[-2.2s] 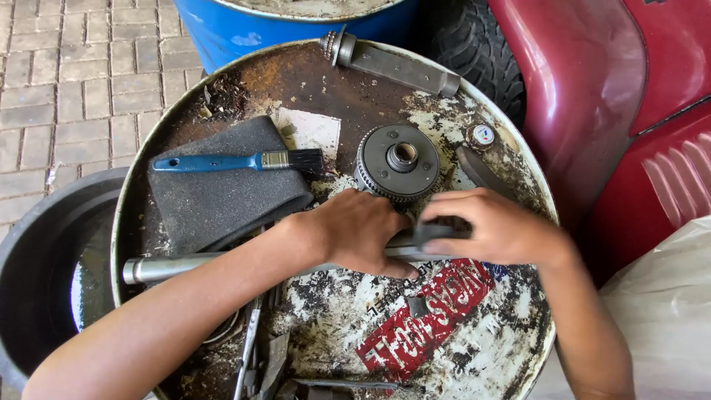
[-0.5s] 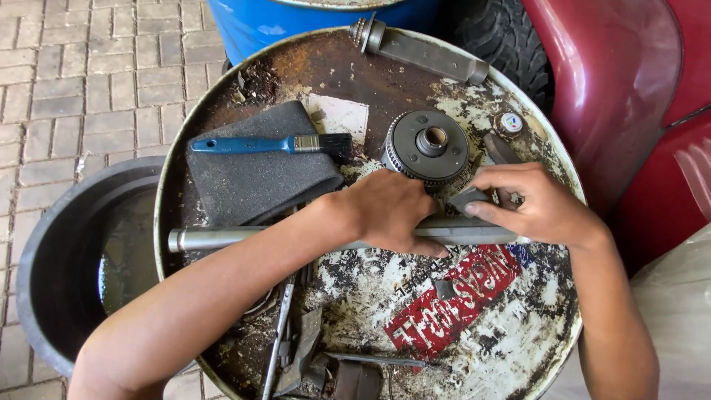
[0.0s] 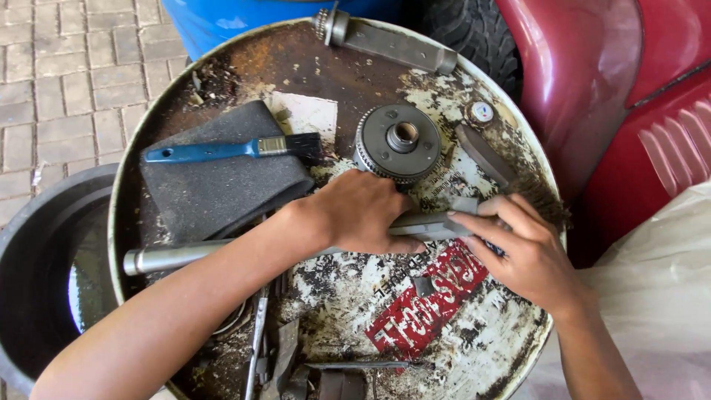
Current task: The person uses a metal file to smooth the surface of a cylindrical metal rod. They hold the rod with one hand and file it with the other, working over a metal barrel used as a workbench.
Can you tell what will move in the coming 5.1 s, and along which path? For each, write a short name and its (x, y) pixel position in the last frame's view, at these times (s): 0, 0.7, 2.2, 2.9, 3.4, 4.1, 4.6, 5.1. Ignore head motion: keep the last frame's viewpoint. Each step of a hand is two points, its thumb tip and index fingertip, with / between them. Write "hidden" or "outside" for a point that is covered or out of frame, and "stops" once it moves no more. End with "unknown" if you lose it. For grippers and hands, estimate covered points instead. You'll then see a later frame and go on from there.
folded gray sandpaper piece: (462, 213) (435, 229) (442, 225) (429, 228) (434, 229) (435, 226) (442, 224) (443, 230)
left hand: (420, 253)/(391, 234) (410, 257)/(385, 232) (411, 257)/(378, 237) (413, 254)/(383, 237) (413, 255)/(377, 240) (412, 259)/(388, 236) stops
right hand: (464, 237)/(453, 212) (441, 247)/(432, 248) (442, 244)/(441, 243) (435, 250)/(428, 251) stops

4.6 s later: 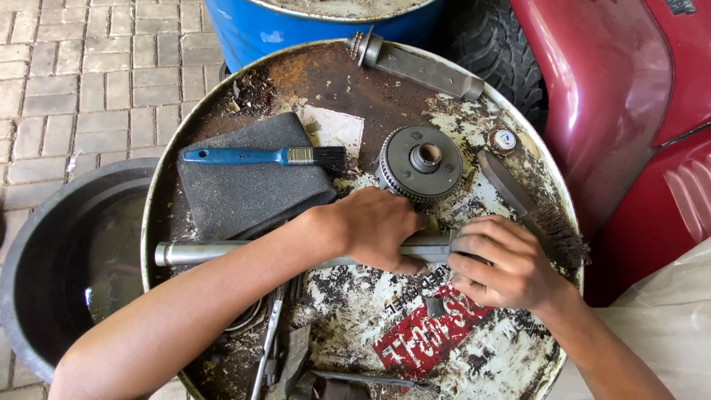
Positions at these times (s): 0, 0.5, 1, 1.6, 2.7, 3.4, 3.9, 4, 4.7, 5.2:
right hand: (454, 265)/(445, 263) (450, 268)/(445, 267) (446, 277)/(438, 276) (451, 266)/(446, 267) (447, 273)/(446, 277) stops

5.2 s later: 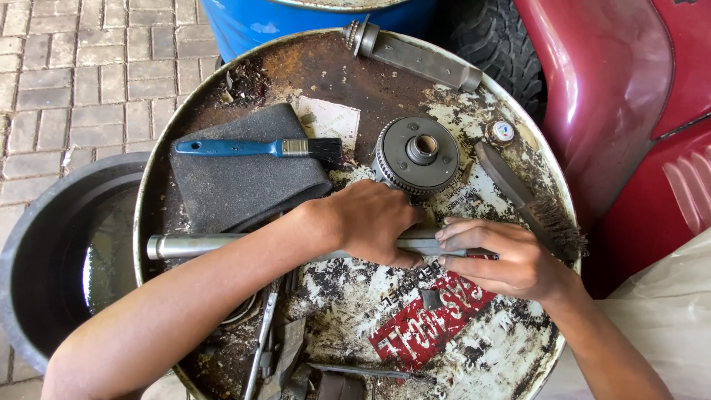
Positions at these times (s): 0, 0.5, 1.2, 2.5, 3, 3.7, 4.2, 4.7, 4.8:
folded gray sandpaper piece: (451, 247) (447, 248) (447, 247) (463, 229) (447, 222) (453, 238) (437, 237) (428, 243) (439, 240)
left hand: (424, 265)/(402, 240) (423, 268)/(401, 241) (424, 268)/(401, 242) (420, 271)/(393, 244) (416, 270)/(397, 247) (417, 270)/(397, 243) (417, 271)/(390, 246) stops
right hand: (448, 266)/(445, 270) (446, 267)/(442, 272) (446, 266)/(438, 270) (474, 239)/(458, 228) (446, 234)/(422, 215) (448, 245)/(455, 244) (438, 244)/(443, 244) (429, 240)/(417, 228) (440, 238)/(435, 232)

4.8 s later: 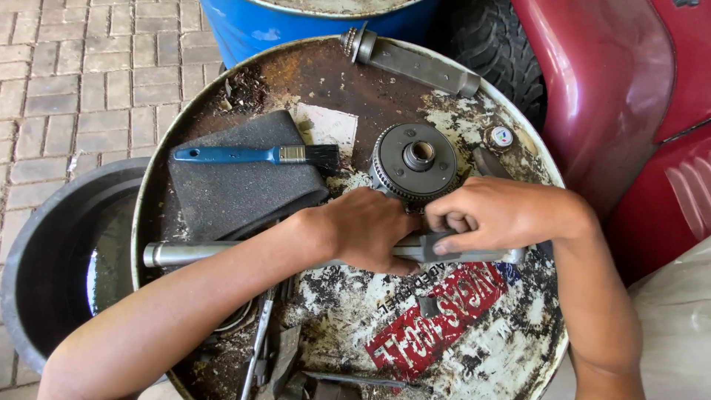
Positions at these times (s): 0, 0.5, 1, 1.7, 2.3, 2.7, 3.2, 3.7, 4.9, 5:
folded gray sandpaper piece: (438, 246) (450, 240) (440, 242) (442, 243) (427, 246) (423, 246) (424, 246) (442, 243) (440, 244) (428, 246)
left hand: (418, 273)/(390, 252) (416, 275)/(405, 244) (414, 276)/(397, 251) (414, 276)/(401, 249) (416, 276)/(391, 251) (416, 276)/(389, 251) (418, 279)/(391, 249) (413, 278)/(406, 252) (414, 279)/(400, 252) (417, 279)/(388, 251)
right hand: (438, 244)/(433, 238) (452, 248)/(462, 241) (443, 252)/(463, 244) (442, 252)/(450, 242) (426, 258)/(442, 237) (445, 250)/(445, 241) (425, 258)/(450, 238) (440, 254)/(459, 244) (442, 252)/(468, 246) (428, 260)/(452, 245)

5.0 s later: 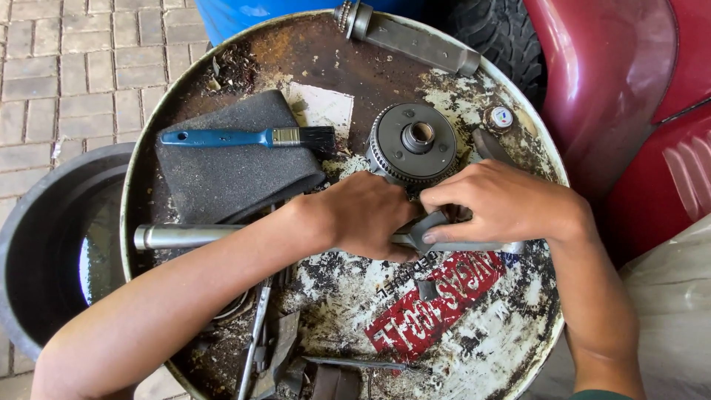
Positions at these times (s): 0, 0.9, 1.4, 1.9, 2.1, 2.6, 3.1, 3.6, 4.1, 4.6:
folded gray sandpaper piece: (428, 229) (448, 229) (432, 231) (442, 228) (438, 229) (431, 230) (451, 226) (431, 229) (437, 228) (439, 227)
left hand: (417, 262)/(387, 234) (415, 264)/(392, 236) stops
right hand: (428, 242)/(453, 227) (448, 240)/(457, 231) (433, 243)/(462, 228) (440, 244)/(457, 233) (436, 241)/(456, 225) (430, 241)/(451, 227) (449, 239)/(452, 225) (432, 241)/(446, 225) (437, 239)/(455, 222) (438, 238)/(452, 222)

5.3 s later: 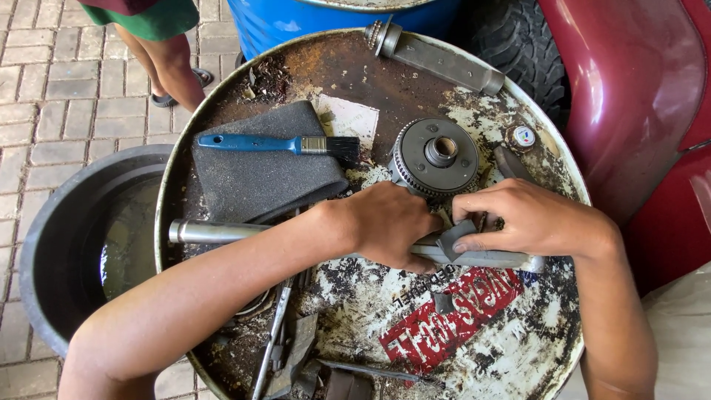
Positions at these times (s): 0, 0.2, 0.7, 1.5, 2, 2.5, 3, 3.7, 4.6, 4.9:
long silver metal rod: (357, 244) (357, 245) (356, 245) (355, 245) (345, 244) (345, 243) (345, 243) (337, 241) stops
folded gray sandpaper piece: (457, 239) (457, 238) (457, 239) (458, 244) (459, 240) (483, 238) (528, 210) (494, 262) (481, 257) (425, 258)
left hand: (431, 277)/(414, 245) (430, 276)/(414, 245) (432, 276)/(414, 245) (433, 273)/(423, 248) (432, 275)/(408, 246) (431, 275)/(411, 250) (433, 279)/(391, 245) (428, 273)/(407, 241) (427, 273)/(394, 248) (428, 270)/(396, 248)
right hand: (456, 253)/(465, 232) (456, 253)/(466, 231) (456, 251)/(465, 230) (459, 258)/(474, 247) (460, 253)/(441, 228) (479, 253)/(475, 247) (523, 216)/(538, 198) (485, 288)/(488, 261) (483, 274)/(480, 264) (434, 268)/(432, 264)

